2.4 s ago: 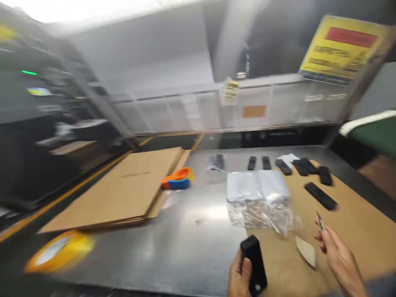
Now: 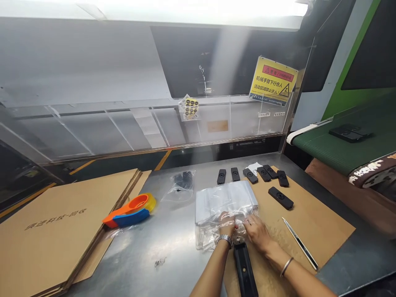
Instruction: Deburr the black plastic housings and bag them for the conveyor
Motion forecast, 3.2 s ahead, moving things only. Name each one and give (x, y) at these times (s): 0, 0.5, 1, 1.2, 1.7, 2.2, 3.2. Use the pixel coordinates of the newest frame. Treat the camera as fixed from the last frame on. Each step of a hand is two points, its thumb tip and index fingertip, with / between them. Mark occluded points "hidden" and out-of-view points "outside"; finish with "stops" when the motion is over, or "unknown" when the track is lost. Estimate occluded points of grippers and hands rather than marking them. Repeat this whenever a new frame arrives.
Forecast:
black plastic housing: (245, 269) (245, 269) (245, 269) (245, 269) (245, 269) (245, 269) (259, 280)
small clear plastic bag: hidden hidden hidden hidden (253, 252) (242, 256) (233, 262)
left hand: (234, 211)/(233, 210) (234, 213)/(236, 214) (235, 196)/(231, 193) (236, 203)/(232, 198) (250, 246)/(250, 254) (231, 252)/(235, 246) (238, 274)/(243, 268)
right hand: (241, 226)/(241, 223) (240, 219)/(241, 218) (262, 242)/(264, 250) (268, 240)/(268, 251) (254, 251)/(258, 257) (252, 248)/(247, 251) (266, 294)/outside

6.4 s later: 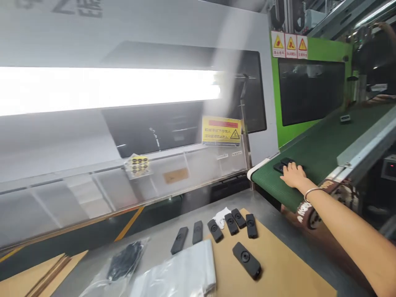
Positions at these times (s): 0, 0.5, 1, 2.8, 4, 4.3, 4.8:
black plastic housing: (283, 167) (231, 214) outside hidden hidden hidden hidden
right hand: (280, 173)/(280, 166) (259, 217)/(258, 205) outside unknown

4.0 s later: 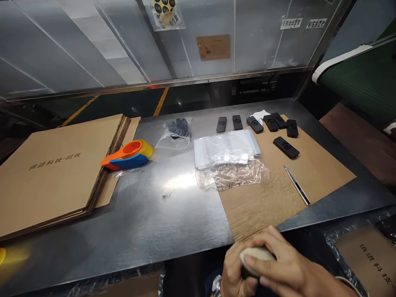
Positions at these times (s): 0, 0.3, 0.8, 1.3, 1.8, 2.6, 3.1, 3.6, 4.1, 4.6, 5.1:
black plastic housing: (251, 271) (249, 266) (238, 247) (235, 234) (242, 245) (245, 246) (246, 248) (233, 239) (212, 222) (207, 225) (207, 226)
metal craft knife: (297, 185) (297, 185) (297, 185) (297, 185) (297, 185) (297, 185) (297, 185) (294, 183) (279, 238) (249, 267) (248, 269)
beige wedge-shaped scraper: (257, 257) (257, 248) (250, 236) (266, 198) stops
left hand: (258, 296)/(262, 252) (251, 285)/(259, 250) (219, 246)/(238, 225) (245, 241)/(232, 216) (252, 249)/(235, 226) (252, 258)/(242, 222) (247, 249)/(246, 226) (227, 219)/(246, 228) (198, 210)/(218, 210) (189, 217)/(217, 214) (189, 221)/(212, 210)
right hand: (266, 272)/(243, 254) (264, 268)/(241, 252) (252, 244)/(240, 230) (263, 202)/(260, 190) (252, 250)/(239, 234) (254, 232)/(252, 230) (255, 227)/(253, 227) (283, 179)/(281, 178) (265, 222)/(267, 234) (236, 266)/(252, 285) (236, 267)/(253, 283)

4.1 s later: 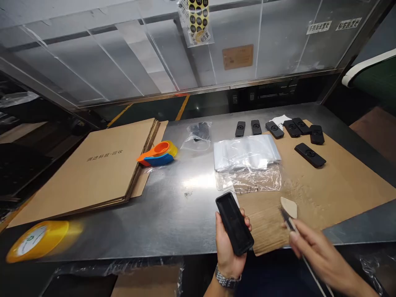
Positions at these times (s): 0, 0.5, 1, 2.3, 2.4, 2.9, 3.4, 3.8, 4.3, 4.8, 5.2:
black plastic housing: (235, 223) (231, 225) (230, 227) (213, 238) (210, 242) (206, 253) (210, 238) (221, 234) (222, 236) (225, 234) (231, 232)
metal craft knife: (303, 252) (268, 275) (267, 275) (262, 271) (261, 272) (259, 274) (276, 253) (281, 254) (282, 256) (284, 254) (285, 256)
left hand: (221, 209)/(241, 212) (214, 215)/(239, 215) (214, 219)/(234, 211) (197, 249)/(195, 221) (191, 260)/(189, 226) (190, 276)/(179, 243) (189, 250)/(198, 221) (204, 228)/(225, 220) (204, 232)/(222, 221) (207, 232)/(227, 221) (215, 220)/(238, 220)
right hand: (290, 231)/(291, 244) (259, 271)/(275, 295) (259, 273)/(277, 294) (269, 272)/(254, 259) (269, 273)/(254, 258) (269, 276)/(254, 259) (272, 254)/(258, 238) (268, 256)/(260, 243) (268, 258)/(261, 245) (268, 255)/(262, 245) (270, 250)/(276, 264)

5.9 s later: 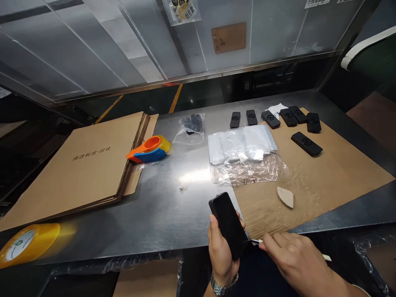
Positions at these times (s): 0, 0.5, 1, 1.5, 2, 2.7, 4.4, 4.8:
black plastic housing: (229, 225) (226, 224) (241, 224) (242, 223) (258, 238) (265, 254) (253, 241) (252, 238)
metal craft knife: (282, 248) (272, 275) (269, 252) (276, 243) (265, 243) (279, 206) (270, 237) (281, 238)
left hand: (213, 213)/(236, 213) (209, 217)/(233, 211) (231, 210)/(247, 215) (233, 210)/(248, 214) (249, 217)/(263, 228) (253, 225)/(278, 249) unknown
right hand: (266, 242)/(272, 255) (258, 251)/(265, 283) (258, 252)/(251, 254) (262, 245)/(266, 252) (254, 248)/(266, 255) (264, 214)/(264, 218) (262, 258)/(256, 229) (269, 248)/(260, 222)

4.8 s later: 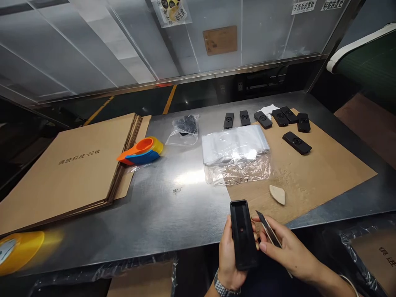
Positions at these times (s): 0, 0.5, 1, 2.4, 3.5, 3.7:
black plastic housing: (244, 234) (250, 241) (243, 220) (249, 239) (249, 240) (244, 227)
metal craft knife: (271, 233) (276, 200) (277, 240) (259, 227) (262, 219) (278, 202)
left hand: (233, 214)/(253, 222) (237, 218)/(259, 230) (216, 215)/(226, 202) (244, 232)/(231, 212) (247, 235)/(234, 214) (244, 228)/(230, 206)
right hand: (259, 243)/(251, 219) (262, 199)/(260, 203) (265, 243)/(261, 223) (259, 227)/(257, 232) (258, 219)/(257, 226) (275, 200)/(270, 198)

